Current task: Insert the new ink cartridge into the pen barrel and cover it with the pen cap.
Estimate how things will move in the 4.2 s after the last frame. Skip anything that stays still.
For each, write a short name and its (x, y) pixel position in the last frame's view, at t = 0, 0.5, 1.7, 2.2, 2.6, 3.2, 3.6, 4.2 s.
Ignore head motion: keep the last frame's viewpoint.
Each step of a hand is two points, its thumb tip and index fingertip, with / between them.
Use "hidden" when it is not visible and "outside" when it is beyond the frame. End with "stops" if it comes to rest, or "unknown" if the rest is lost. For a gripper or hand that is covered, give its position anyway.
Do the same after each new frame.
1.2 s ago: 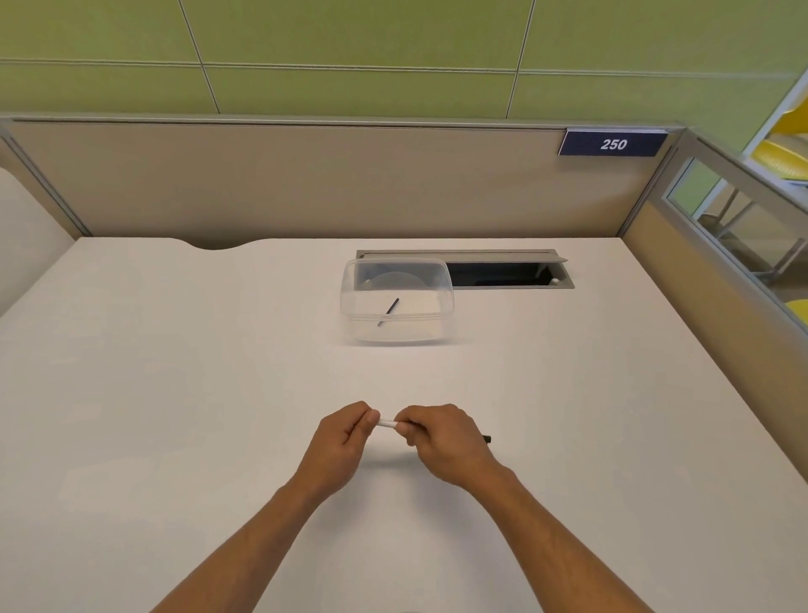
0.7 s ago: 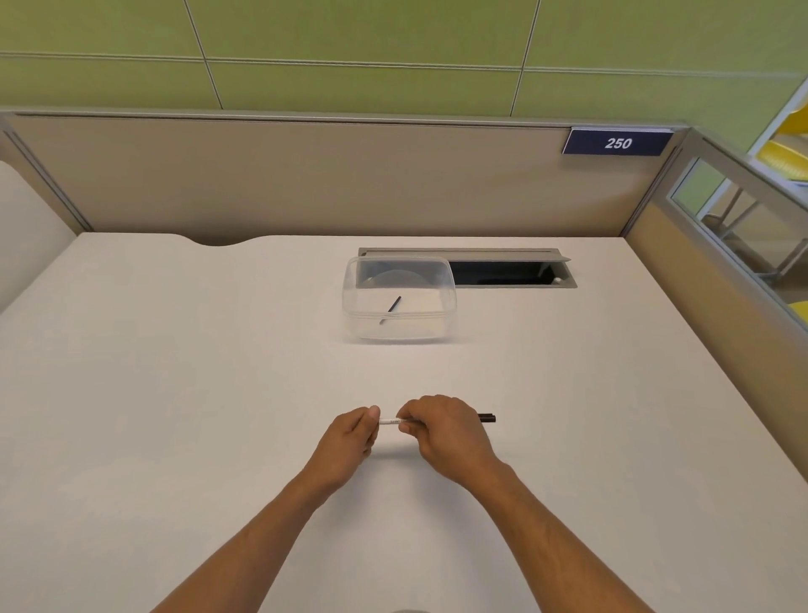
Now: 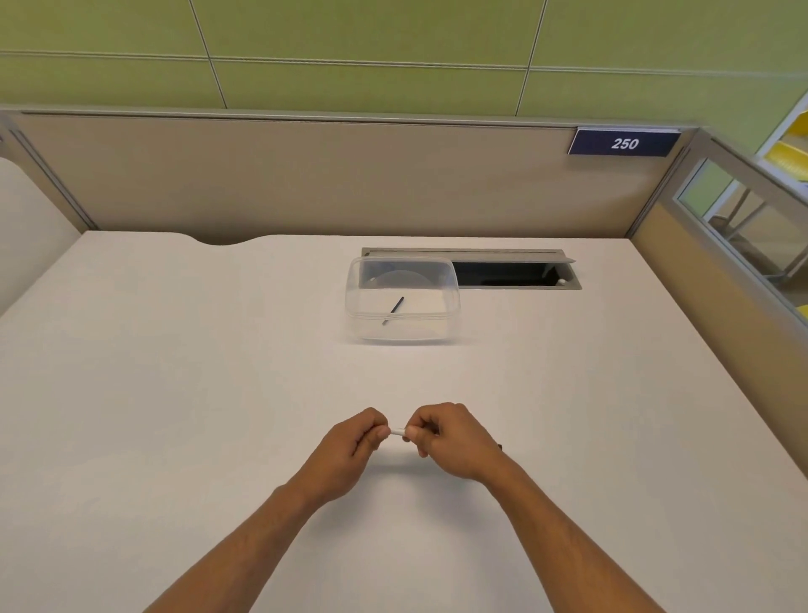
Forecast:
left hand: (385, 426)/(383, 441) (378, 411)/(367, 443) (379, 420)/(379, 450) (377, 426)/(378, 445) (377, 434)/(380, 446) (376, 432)/(376, 445) (372, 424)/(372, 437) (374, 431)/(378, 426)
right hand: (407, 429)/(406, 442) (401, 424)/(401, 428) (403, 428)/(402, 428) (405, 435)/(403, 441) (404, 440)/(405, 451) (402, 436)/(402, 442) (401, 433)/(398, 440) (402, 435)/(393, 432)

